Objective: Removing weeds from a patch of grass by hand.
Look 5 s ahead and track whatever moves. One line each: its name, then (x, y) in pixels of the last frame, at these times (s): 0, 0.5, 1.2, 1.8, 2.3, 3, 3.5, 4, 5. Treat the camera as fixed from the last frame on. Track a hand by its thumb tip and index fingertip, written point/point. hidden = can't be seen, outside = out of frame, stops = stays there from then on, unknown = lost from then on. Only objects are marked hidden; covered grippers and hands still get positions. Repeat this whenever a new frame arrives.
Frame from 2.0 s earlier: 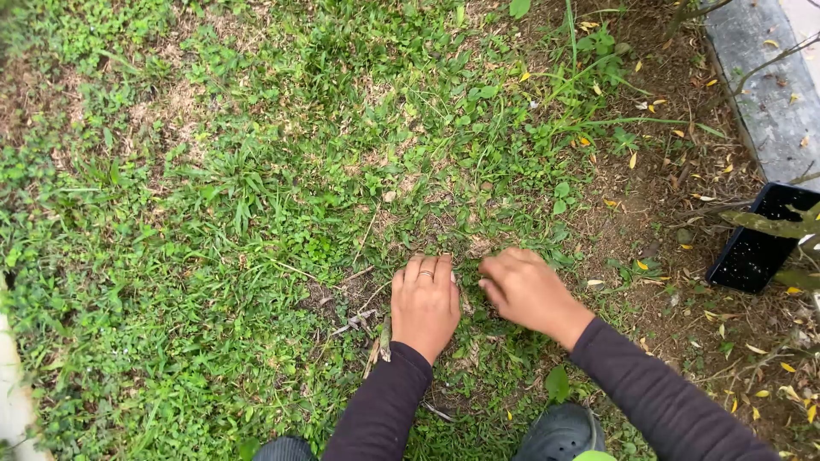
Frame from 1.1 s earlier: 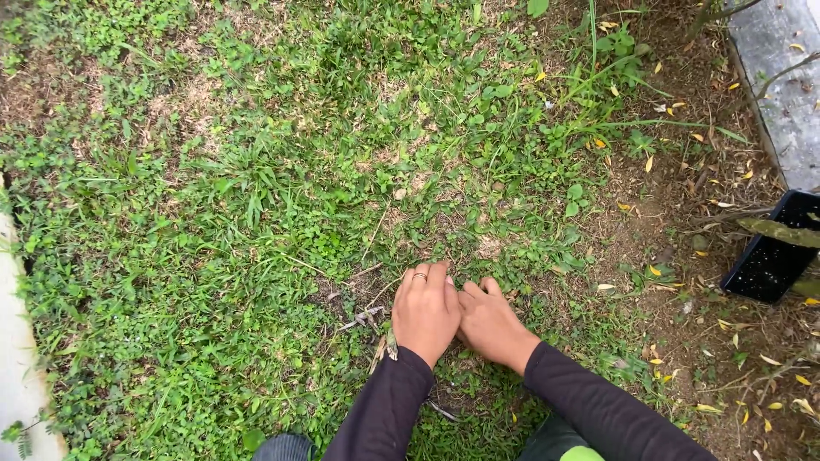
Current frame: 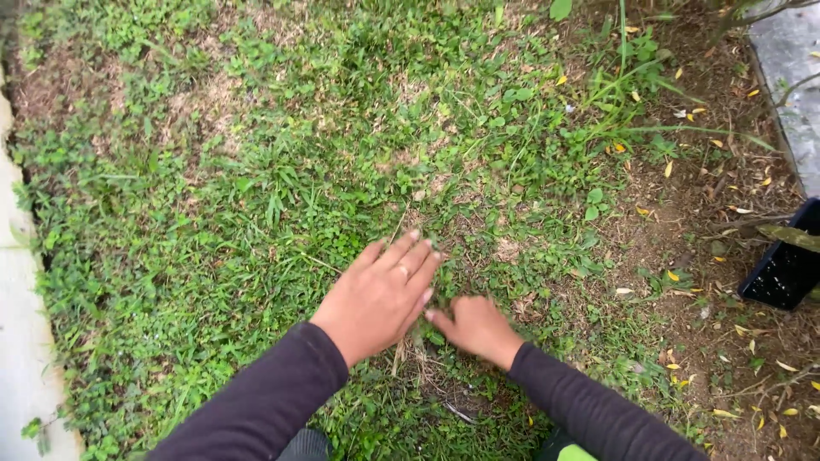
left hand: (428, 289)/(432, 252) (399, 310)/(409, 283) (401, 302)/(409, 276) (396, 306)/(404, 278) (389, 309)/(396, 283) (413, 299)/(405, 285) (380, 292)/(375, 281) (388, 293)/(384, 283) (411, 323)/(407, 309)
right hand: (435, 311)/(455, 324) (474, 291)/(478, 304) (477, 274)/(474, 276) (467, 269)/(473, 272) (466, 264)/(478, 273) (457, 270)/(459, 272) (421, 269)/(440, 268) (443, 274)/(452, 284) (469, 283)/(449, 272)

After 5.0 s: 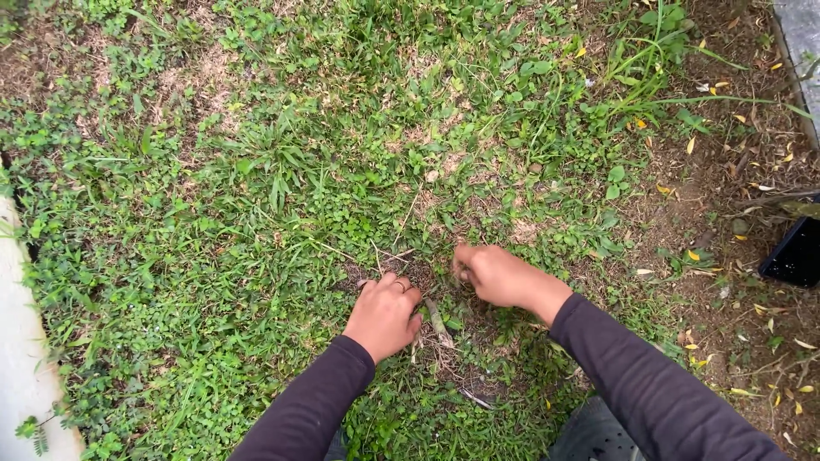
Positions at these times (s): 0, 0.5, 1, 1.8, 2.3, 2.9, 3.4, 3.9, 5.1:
bunch of pulled weeds and grass: hidden hidden hidden (451, 300) (429, 254) (396, 269) (394, 261) (391, 259) (384, 274)
left hand: (417, 317)/(413, 302) (418, 314)/(417, 305) (413, 308)/(412, 300) (408, 309)/(408, 300) (412, 243)/(419, 237) (390, 232)/(405, 227) (407, 259)/(411, 267) (409, 253)/(419, 263) (382, 235)/(395, 258)
right hand: (479, 276)/(457, 264) (466, 307)/(451, 307) (445, 301)/(447, 296) (459, 304)/(450, 306) (443, 261)/(436, 267) (411, 291)/(403, 226) (463, 297)/(462, 302) (425, 314)/(431, 314) (472, 306)/(464, 305)

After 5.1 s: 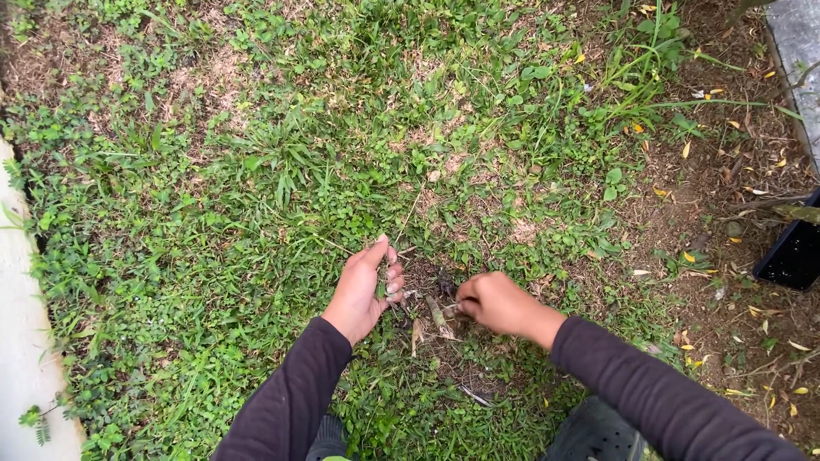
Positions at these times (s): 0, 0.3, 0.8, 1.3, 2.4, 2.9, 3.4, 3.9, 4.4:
right hand: (470, 306)/(461, 305) (489, 285)/(483, 282) (473, 329)/(473, 329) (482, 342)/(490, 348) (469, 330)/(475, 335) (459, 323)/(461, 331) (466, 340)/(473, 347) (465, 348)/(464, 355) (490, 339)/(461, 336)

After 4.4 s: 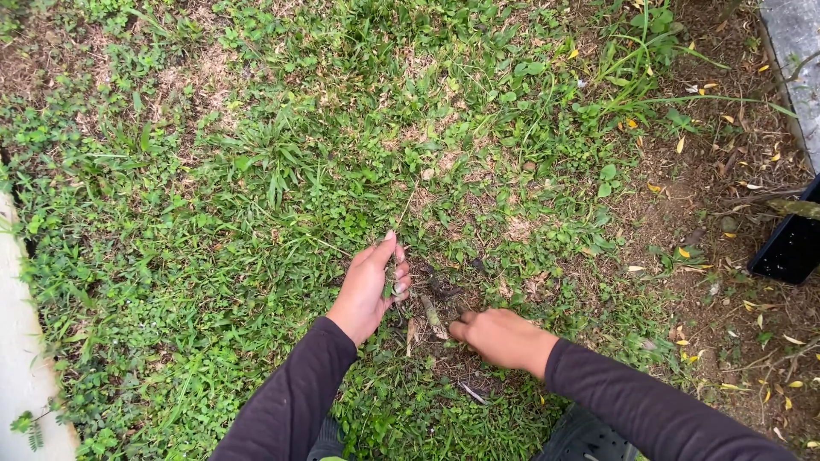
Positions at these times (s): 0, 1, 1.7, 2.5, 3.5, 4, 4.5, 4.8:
bunch of pulled weeds and grass: (391, 275) (394, 277) (394, 276) (479, 270) (509, 276) stops
handful of leafy green weeds: hidden hidden hidden hidden (576, 235) (564, 235) (562, 219) (534, 239)
left hand: (389, 231)/(402, 255) (393, 234)/(404, 257) (391, 234)/(406, 256) (468, 222)/(488, 242) (500, 235)/(517, 251) stops
right hand: (488, 334)/(459, 331) (479, 336)/(476, 336) (491, 306)/(486, 304) (529, 296)/(545, 283) (585, 248)/(578, 234) (570, 247)/(566, 237) (563, 228)/(562, 225) (538, 247)/(540, 242)

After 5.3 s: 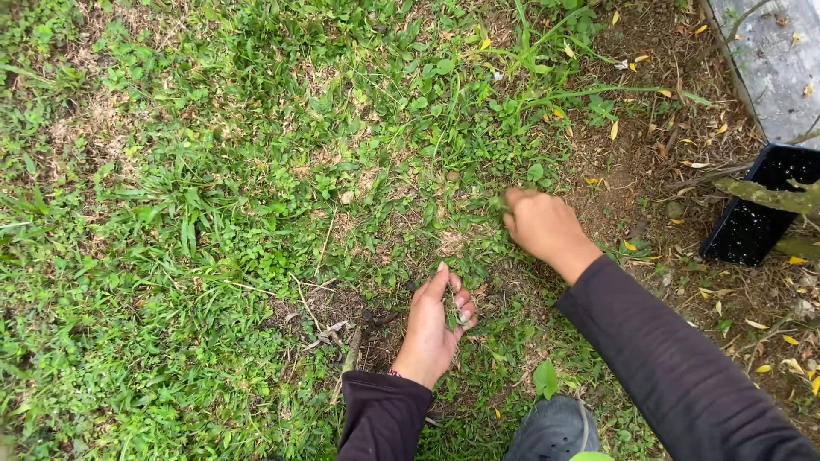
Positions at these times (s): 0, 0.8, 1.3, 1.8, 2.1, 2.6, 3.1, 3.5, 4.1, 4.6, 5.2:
bunch of pulled weeds and grass: (451, 309) (472, 304) (468, 308) (460, 320) (463, 321) (478, 328) (451, 279) (456, 282) (462, 286) (464, 286) (456, 289)
handful of leafy green weeds: (501, 202) (559, 168) (529, 169) (506, 153) (535, 139) (491, 164) (451, 263) hidden hidden hidden hidden
left hand: (438, 266)/(456, 283) (462, 261)/(476, 281) (452, 262)/(467, 284) (440, 270)/(460, 293) (442, 270)/(464, 295) (460, 283)/(476, 303) (433, 257)/(480, 250) (451, 253)/(446, 262) (451, 254)/(459, 251) (453, 254)/(463, 253) (443, 260)/(453, 253)
right hand: (508, 212)/(512, 201) (563, 176)/(561, 190) (540, 177)/(541, 182) (520, 169)/(521, 163) (540, 153)/(542, 157) (505, 172)/(512, 174) (448, 293)/(461, 271) (476, 299)/(465, 257) (570, 201)/(560, 192) (552, 205)/(545, 206) (502, 171)/(506, 156)

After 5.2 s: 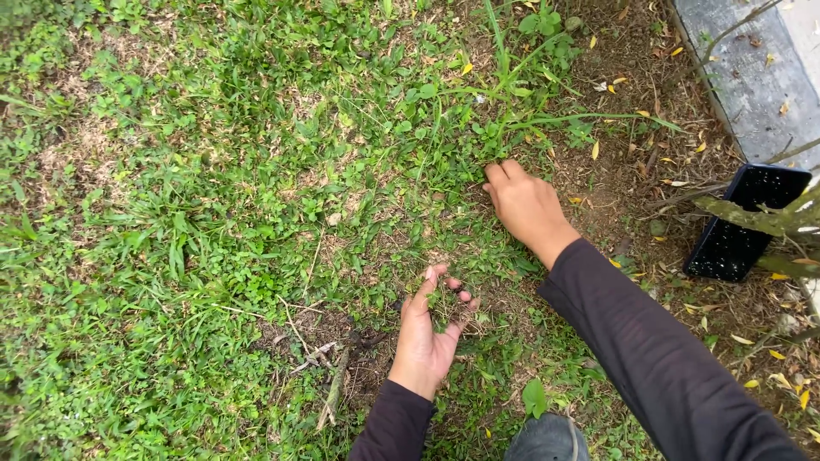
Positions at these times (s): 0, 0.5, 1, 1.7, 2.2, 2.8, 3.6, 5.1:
right hand: (492, 184)/(495, 169) (485, 210)/(484, 212) (463, 173)/(459, 164) (520, 195)/(513, 188) (505, 198)/(492, 192) (498, 173)/(485, 163) (514, 183)/(502, 174) (470, 184)/(467, 173)

